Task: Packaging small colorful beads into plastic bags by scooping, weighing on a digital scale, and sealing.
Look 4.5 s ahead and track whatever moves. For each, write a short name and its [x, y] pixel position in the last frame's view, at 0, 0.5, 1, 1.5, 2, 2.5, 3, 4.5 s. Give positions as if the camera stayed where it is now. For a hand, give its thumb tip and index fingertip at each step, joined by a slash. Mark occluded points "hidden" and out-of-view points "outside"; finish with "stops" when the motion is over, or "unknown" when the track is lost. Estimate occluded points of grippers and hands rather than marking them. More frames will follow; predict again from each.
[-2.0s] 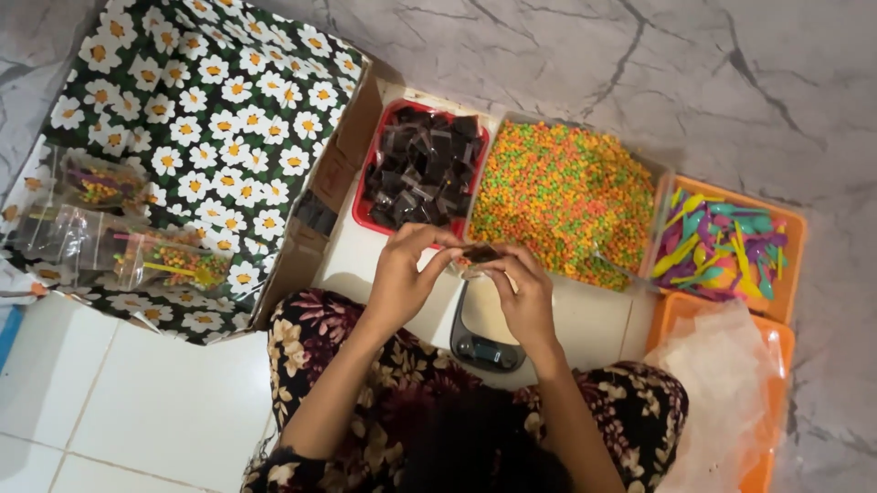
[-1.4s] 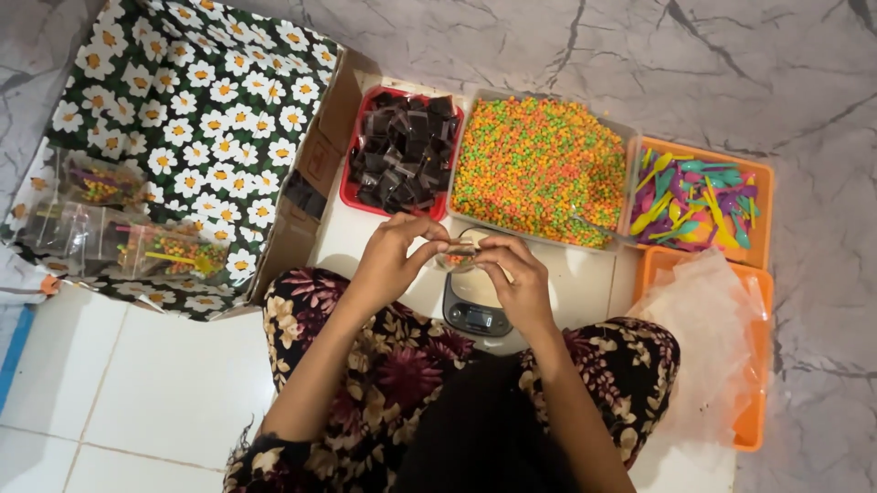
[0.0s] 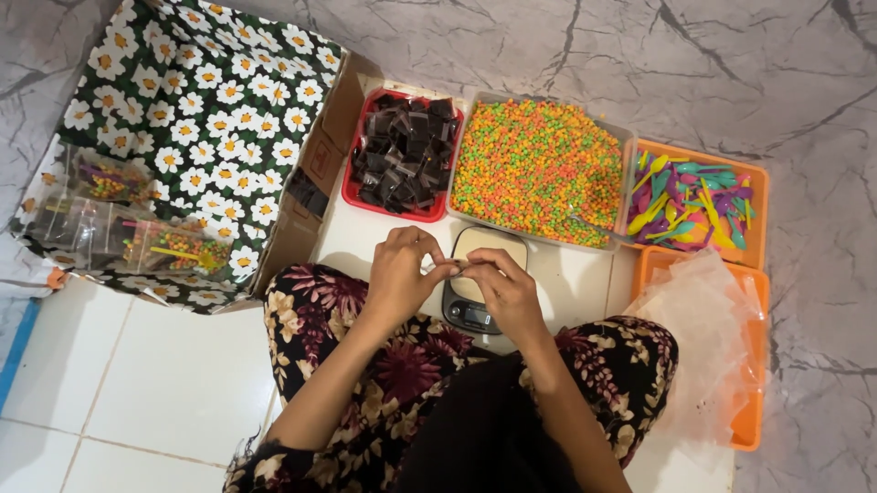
clear zip bag of colorful beads: [455, 268] [457, 279] [462, 278] [460, 293] [463, 300] [476, 312] [486, 319] [492, 325]
small dark brown sachet: [454, 266] [453, 277] hidden hidden hidden [477, 307] [488, 315] hidden
left hand: [453, 274]/[440, 270] [445, 276]/[438, 247] [459, 283]/[459, 261] [460, 285]/[468, 269] [460, 282]/[469, 276] [477, 301]/[476, 286] [487, 306]/[486, 296] [486, 303]/[506, 290]
right hand: [471, 270]/[463, 275] [470, 280]/[461, 285] [478, 277]/[474, 282] [471, 289]/[467, 277] [474, 297]/[460, 293] [491, 297]/[478, 291] [501, 301]/[510, 286] [490, 332]/[480, 307]

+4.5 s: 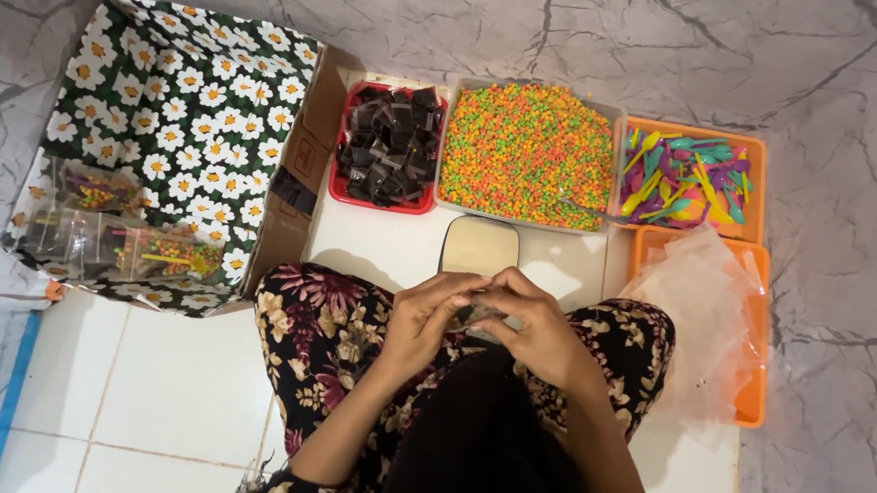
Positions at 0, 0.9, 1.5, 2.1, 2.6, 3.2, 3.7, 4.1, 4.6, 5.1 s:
clear zip bag of colorful beads: [477, 316] [483, 325] [488, 335] [488, 337] [487, 345] [487, 335] [407, 289] [234, 239] [76, 200] [91, 201]
small dark brown sachet: hidden [486, 321] [492, 327] [492, 329] [491, 332] [490, 324] [409, 281] [216, 240] hidden hidden
left hand: [468, 295]/[488, 280] [487, 311]/[491, 296] [490, 315]/[487, 301] [490, 319]/[487, 295] [494, 315]/[488, 303] [490, 308]/[481, 269] [399, 285]/[394, 272] [198, 265]/[193, 255] [65, 213]/[55, 200] [58, 204]/[49, 201]
right hand: [476, 324]/[464, 299] [500, 308]/[504, 292] [504, 310]/[511, 298] [506, 308]/[513, 301] [507, 309]/[513, 308] [502, 303]/[548, 287] [555, 277]/[563, 256] [534, 270]/[539, 257] [543, 277]/[547, 267] [551, 281]/[554, 271]

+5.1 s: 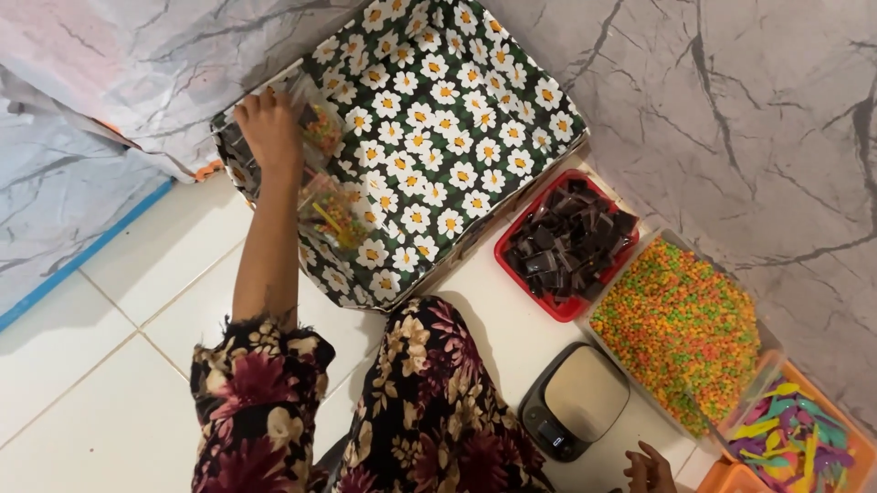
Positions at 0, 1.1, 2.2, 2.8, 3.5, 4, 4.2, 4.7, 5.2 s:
left hand: [288, 107]/[282, 100] [529, 401]/[532, 396] [524, 400]/[532, 363] [541, 427]/[550, 385] outside outside outside outside outside
right hand: [637, 458]/[641, 447] [688, 465]/[695, 452] outside outside outside outside outside outside outside

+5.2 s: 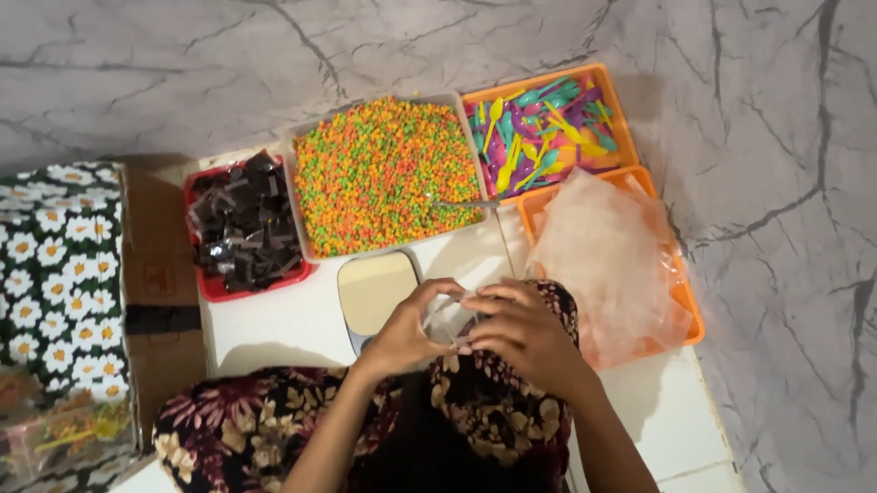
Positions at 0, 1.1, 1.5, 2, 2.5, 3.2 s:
empty clear zip bag: [448, 319] [490, 219] [465, 239] [433, 250] [392, 270] [352, 273]
small teal plastic spoon: hidden hidden [529, 186] [430, 249] [397, 270] [355, 272]
left hand: [460, 351]/[463, 296] [507, 244]/[492, 196] [480, 266]/[463, 218] [452, 274]/[427, 223] [418, 278]/[388, 238] [380, 278]/[337, 246]
right hand: [470, 345]/[467, 339] [517, 171]/[511, 168] [554, 172]/[579, 156] [436, 245]/[444, 242] [487, 214]/[493, 202] [476, 182]/[471, 179]

